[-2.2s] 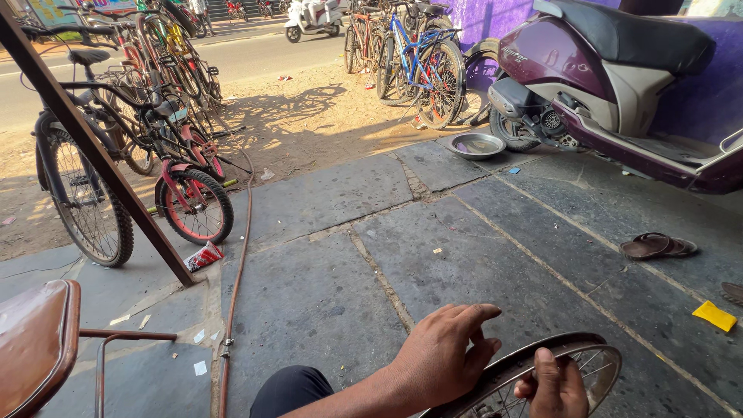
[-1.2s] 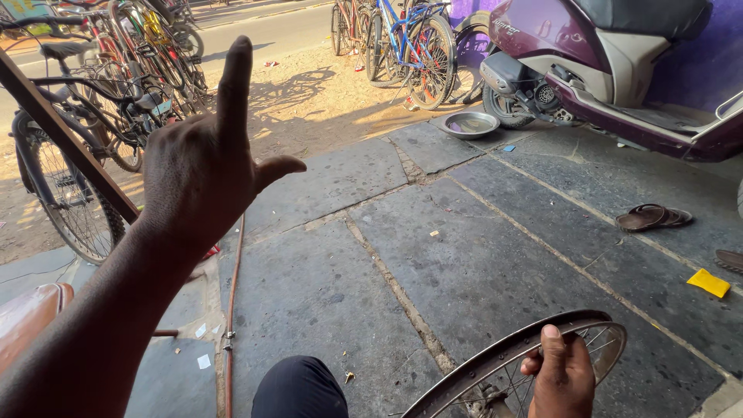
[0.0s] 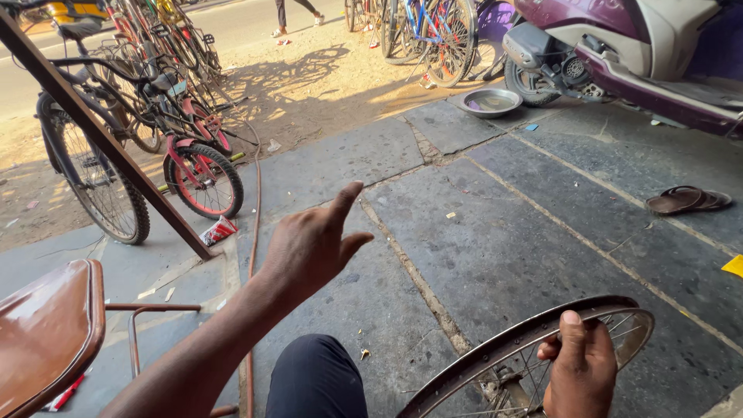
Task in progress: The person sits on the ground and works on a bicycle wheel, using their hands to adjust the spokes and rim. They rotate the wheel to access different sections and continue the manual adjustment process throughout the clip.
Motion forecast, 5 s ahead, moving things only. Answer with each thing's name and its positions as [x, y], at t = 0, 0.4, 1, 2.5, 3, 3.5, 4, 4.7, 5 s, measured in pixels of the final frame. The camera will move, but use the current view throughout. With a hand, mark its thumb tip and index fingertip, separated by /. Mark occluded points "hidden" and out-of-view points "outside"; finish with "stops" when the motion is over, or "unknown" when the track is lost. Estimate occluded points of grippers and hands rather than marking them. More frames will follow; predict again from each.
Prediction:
spoked bicycle wheel rim: [517, 377] [488, 393] [490, 384] [497, 403] [498, 402] [501, 405] [501, 402] [487, 400] [489, 399]
round metal spoke key: hidden hidden [525, 341] hidden hidden hidden hidden [525, 357] [528, 355]
left hand: [370, 241]/[355, 186] [514, 318]/[514, 308] [518, 324]/[530, 303] [518, 336]/[522, 312] [518, 337]/[519, 311] [518, 338]/[519, 316] [519, 328]/[521, 305] [522, 333]/[512, 315] [535, 312]/[514, 302]
right hand: [570, 312]/[561, 325] [533, 330]/[526, 329] [540, 331]/[533, 327] [538, 334]/[526, 332] [538, 335]/[526, 333] [535, 340]/[527, 333] [541, 340]/[527, 330] [523, 360]/[516, 357] [526, 357]/[524, 353]

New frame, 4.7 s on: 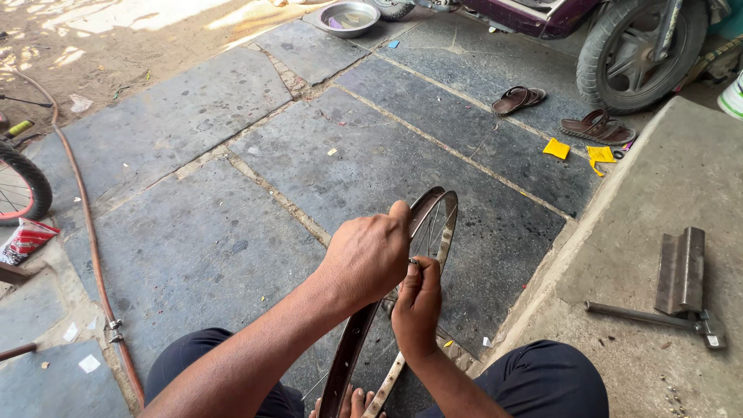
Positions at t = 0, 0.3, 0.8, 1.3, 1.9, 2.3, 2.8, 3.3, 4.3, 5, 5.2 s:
spoked bicycle wheel rim: [385, 313] [387, 313] [398, 310] [404, 290] [428, 238] [434, 234] [426, 239] [420, 248] [394, 273] [383, 283] [393, 301]
round metal spoke key: [413, 264] [415, 262] [421, 257] [427, 252] [435, 237] [442, 233] [432, 236] [433, 238] hidden hidden hidden
left hand: [404, 246]/[392, 231] [411, 223]/[393, 218] [384, 200]/[370, 222] [388, 224]/[387, 236] [164, 125]/outside [122, 141]/outside [374, 232]/[357, 198] [403, 228]/[406, 223] [395, 223]/[398, 217] [400, 212]/[401, 199] [399, 232]/[403, 223]
right hand: [412, 267]/[406, 266] [414, 264]/[412, 261] [419, 259]/[417, 260] [428, 251]/[428, 251] [445, 232]/[441, 235] [449, 230]/[446, 235] [440, 235]/[436, 237] [437, 236]/[429, 242] [406, 238]/[411, 225] [405, 229]/[413, 224] [401, 252]/[411, 245]

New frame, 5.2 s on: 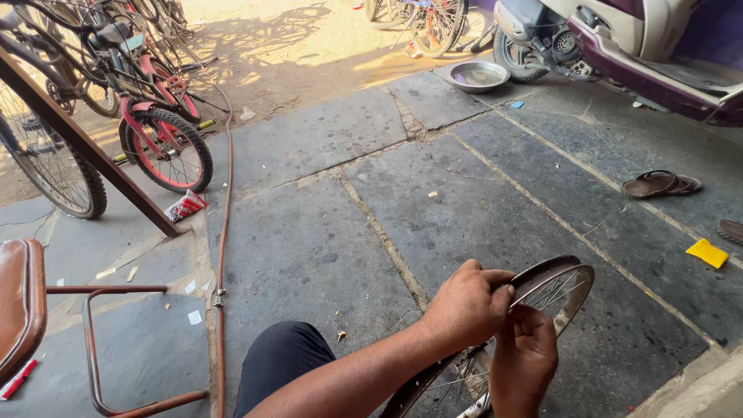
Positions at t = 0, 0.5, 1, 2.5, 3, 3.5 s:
left hand: [508, 289]/[511, 281] [506, 288]/[507, 281] [508, 290]/[508, 280] [485, 273]/[486, 264] stops
right hand: [500, 310]/[512, 306] [498, 312]/[513, 315] [494, 313]/[507, 306] [499, 328]/[517, 316] [503, 330]/[518, 315] [509, 335]/[514, 316]

